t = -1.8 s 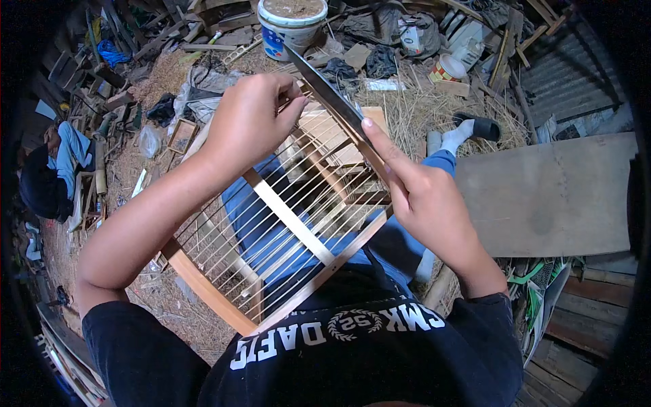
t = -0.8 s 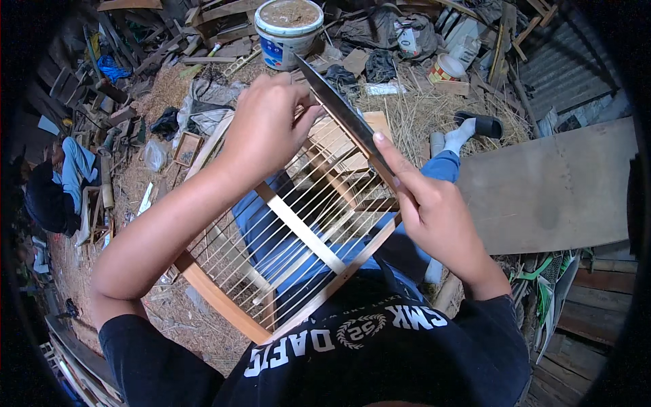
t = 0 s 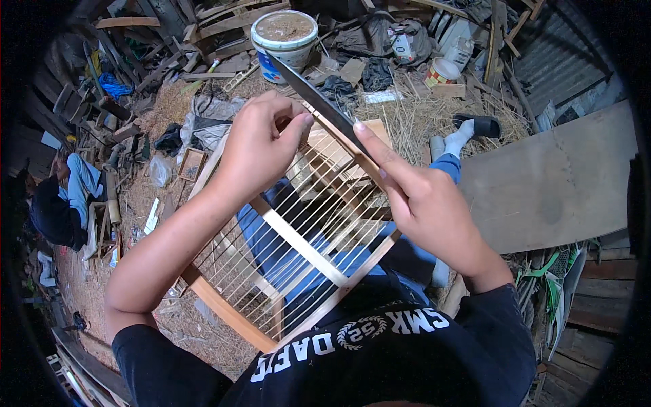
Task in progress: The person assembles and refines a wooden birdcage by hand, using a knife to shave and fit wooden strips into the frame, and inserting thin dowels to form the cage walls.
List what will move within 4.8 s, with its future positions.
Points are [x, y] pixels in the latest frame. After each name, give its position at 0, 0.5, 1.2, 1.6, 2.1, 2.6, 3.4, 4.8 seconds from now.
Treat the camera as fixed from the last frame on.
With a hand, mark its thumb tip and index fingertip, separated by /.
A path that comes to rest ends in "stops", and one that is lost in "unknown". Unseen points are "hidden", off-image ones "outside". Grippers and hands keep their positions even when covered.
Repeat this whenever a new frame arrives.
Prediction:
wooden birdcage: [295, 236] [295, 234] [296, 234] [297, 233] [293, 230] [285, 230] [269, 224] [272, 232]
large dark-bladed knife: [336, 117] [341, 111] [345, 106] [349, 106] [384, 71] [356, 107] [290, 119] [290, 119]
left hand: [306, 120]/[294, 122] [308, 115]/[301, 116] [308, 118]/[303, 119] [314, 117]/[307, 122] [298, 119]/[293, 123] [275, 124]/[272, 125] [253, 135]/[245, 138] [262, 136]/[253, 136]
right hand: [391, 179]/[364, 131] [390, 176]/[361, 127] [386, 176]/[355, 122] [385, 175]/[357, 123] [392, 122]/[377, 77] [357, 122]/[356, 105] [301, 166]/[307, 152] [297, 116]/[301, 100]

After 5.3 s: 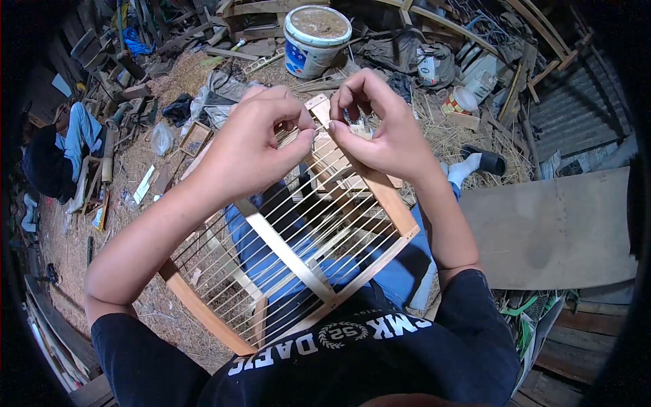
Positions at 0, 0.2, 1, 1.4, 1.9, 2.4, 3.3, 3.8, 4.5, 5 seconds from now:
wooden birdcage: [287, 234] [286, 234] [287, 232] [287, 232] [287, 231] [292, 227] [298, 223] [301, 222] [300, 231] [299, 228]
small shiny knife with black handle: hidden hidden hidden hidden hidden hidden [368, 151] [414, 105] [371, 143] [366, 141]
left hand: [306, 137]/[296, 131] [305, 136]/[296, 133] [307, 135]/[295, 132] [307, 137]/[296, 133] [306, 137]/[300, 133] [318, 135]/[310, 133] [316, 128]/[301, 122] [325, 125]/[315, 121] stops
right hand: [335, 128]/[344, 104] [334, 127]/[346, 101] [334, 128]/[348, 105] [335, 130]/[355, 115] [335, 129]/[356, 116] [342, 129]/[361, 117] [365, 164]/[377, 162] [407, 125]/[406, 129] [391, 177]/[380, 128] [389, 178]/[376, 127]

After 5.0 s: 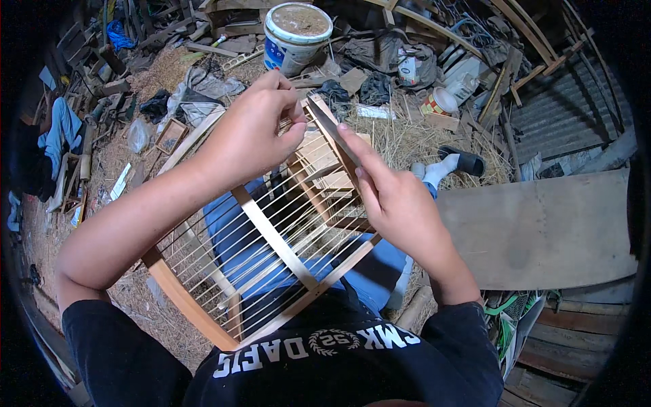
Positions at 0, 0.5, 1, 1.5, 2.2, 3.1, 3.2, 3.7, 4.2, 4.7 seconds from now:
small shiny knife with black handle: [340, 140] [334, 128] [332, 124] [335, 132] [338, 133] [328, 123] [327, 122] [324, 126] [324, 121] [319, 124]
left hand: [299, 124]/[290, 120] [306, 127]/[303, 117] [303, 128]/[306, 116] [308, 125]/[301, 118] [312, 128]/[310, 121] [309, 127]/[308, 119] [309, 126]/[308, 119] [304, 126]/[302, 117] [307, 126]/[301, 120] [302, 125]/[292, 122]
right hand: [361, 179]/[348, 126] [359, 180]/[344, 126] [356, 173]/[343, 119] [357, 185]/[346, 130] [359, 187]/[348, 136] [356, 183]/[344, 130] [354, 181]/[344, 126] [353, 181]/[338, 129] [350, 176]/[338, 125] [348, 178]/[334, 125]

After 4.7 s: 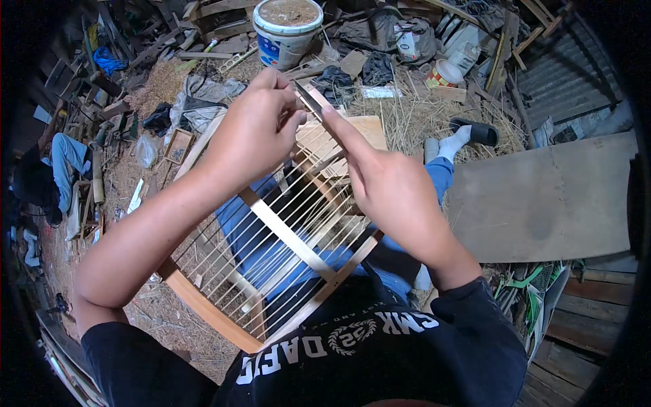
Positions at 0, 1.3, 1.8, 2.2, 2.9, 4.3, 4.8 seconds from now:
wooden birdcage: [283, 226] [270, 236] [274, 239] [276, 238] [269, 234] [275, 233] [276, 231]
small shiny knife with black handle: [317, 112] [304, 93] [294, 100] [297, 96] [295, 89] [298, 86] [299, 96]
left hand: [301, 116]/[290, 114] [278, 116]/[278, 109] [287, 116]/[281, 113] [287, 117]/[289, 117] [282, 105]/[291, 120] [292, 104]/[297, 121] [290, 108]/[296, 120]
right hand: [356, 163]/[334, 111] [324, 89]/[301, 94] [320, 108]/[303, 97] [321, 111]/[305, 96] [314, 118]/[333, 119] [327, 101]/[304, 96] [321, 109]/[305, 97]

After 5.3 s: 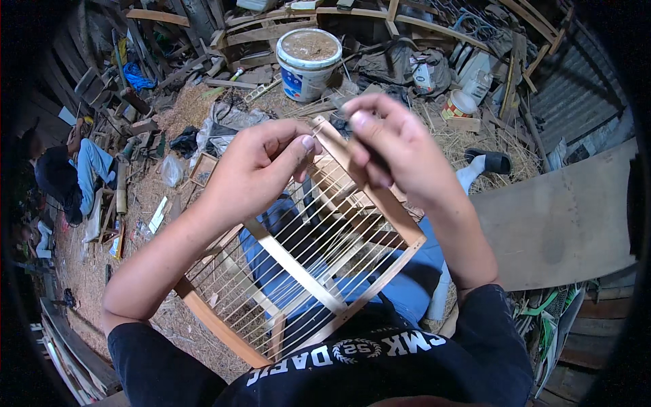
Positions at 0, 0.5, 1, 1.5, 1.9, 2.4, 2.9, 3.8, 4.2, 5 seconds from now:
wooden birdcage: [295, 250] [293, 253] [276, 254] [270, 258] [244, 270] [247, 264] [257, 261] [279, 260] [281, 257] [289, 255]
large dark-bladed knife: [307, 196] [307, 196] [307, 196] [307, 196] [307, 196] [311, 169] [376, 131] [326, 175] [327, 174] [335, 168]
small shiny knife with black handle: [348, 120] [354, 160] [358, 118] [345, 170] [355, 196] stops
left hand: [311, 146]/[318, 153] [282, 155]/[274, 147] [260, 165]/[251, 160] [241, 178]/[241, 167] [200, 194]/[201, 184] [200, 191]/[196, 184] [228, 182]/[225, 169] [267, 173]/[262, 162] [271, 171]/[265, 163] [285, 152]/[281, 149]
right hand: [353, 116]/[347, 114] [359, 166]/[362, 164] [365, 135]/[364, 128] [352, 186]/[351, 177] [294, 206]/[294, 201] [318, 180]/[324, 168] [396, 184]/[393, 143] [389, 228]/[366, 181] [389, 227]/[366, 180] [390, 220]/[368, 173]

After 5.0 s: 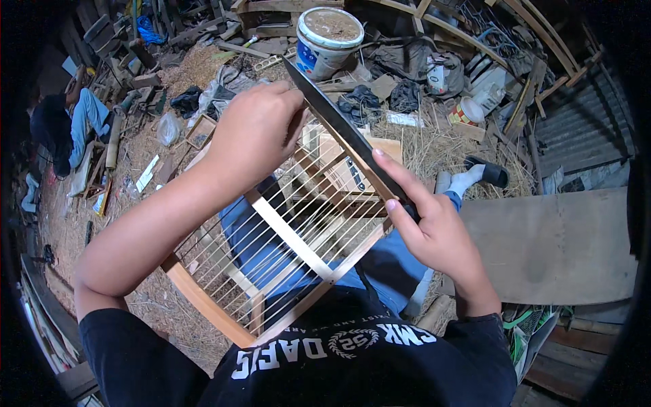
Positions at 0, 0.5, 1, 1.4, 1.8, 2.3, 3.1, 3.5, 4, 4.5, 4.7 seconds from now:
wooden birdcage: [283, 226] [288, 230] [284, 228] [287, 229] [286, 229] [283, 232] [284, 234] [279, 228] [269, 226] [246, 231] [243, 229]
large dark-bladed knife: [352, 139] [363, 145] [362, 142] [366, 143] [373, 145] [364, 144] [362, 150] [361, 146] [366, 129] [300, 135] [310, 136]
left hand: [296, 118]/[293, 113] [299, 118]/[300, 117] [298, 117]/[297, 115] [304, 116]/[303, 114] [301, 121]/[302, 115] [294, 123]/[292, 119] [297, 123]/[297, 119] [288, 114]/[281, 115] [256, 120]/[247, 121] [222, 133]/[214, 130] [222, 133]/[214, 131]
right hand: [395, 204]/[381, 152] [401, 211]/[387, 161] [397, 212]/[383, 162] [398, 208]/[384, 159] [404, 210]/[391, 163] [399, 211]/[385, 164] [396, 213]/[383, 163] [391, 211]/[376, 162] [375, 142]/[369, 128] [300, 182]/[303, 181] [299, 187]/[304, 186]

